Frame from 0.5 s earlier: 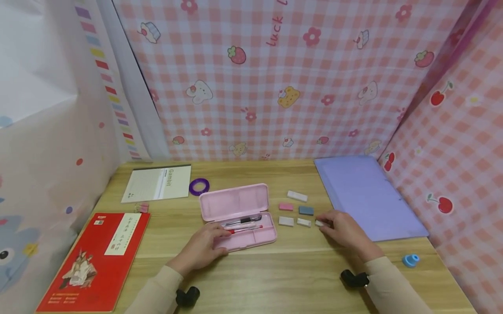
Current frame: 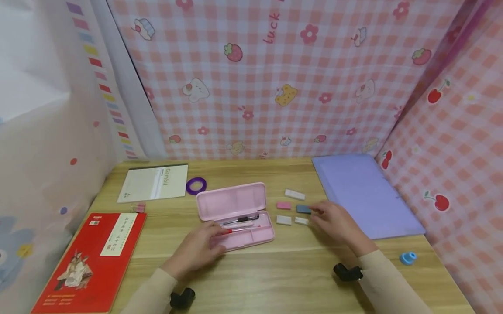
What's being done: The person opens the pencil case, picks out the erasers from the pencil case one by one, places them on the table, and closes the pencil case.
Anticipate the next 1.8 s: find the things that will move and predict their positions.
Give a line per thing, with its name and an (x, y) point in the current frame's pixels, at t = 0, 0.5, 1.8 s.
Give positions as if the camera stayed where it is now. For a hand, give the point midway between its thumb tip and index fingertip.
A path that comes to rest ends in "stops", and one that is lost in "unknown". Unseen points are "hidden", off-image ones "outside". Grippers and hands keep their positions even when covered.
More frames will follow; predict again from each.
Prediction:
pink pencil case: (236, 216) (236, 216) (237, 230)
left hand: (227, 235) (205, 196) (221, 231)
right hand: (305, 210) (266, 187) (258, 222)

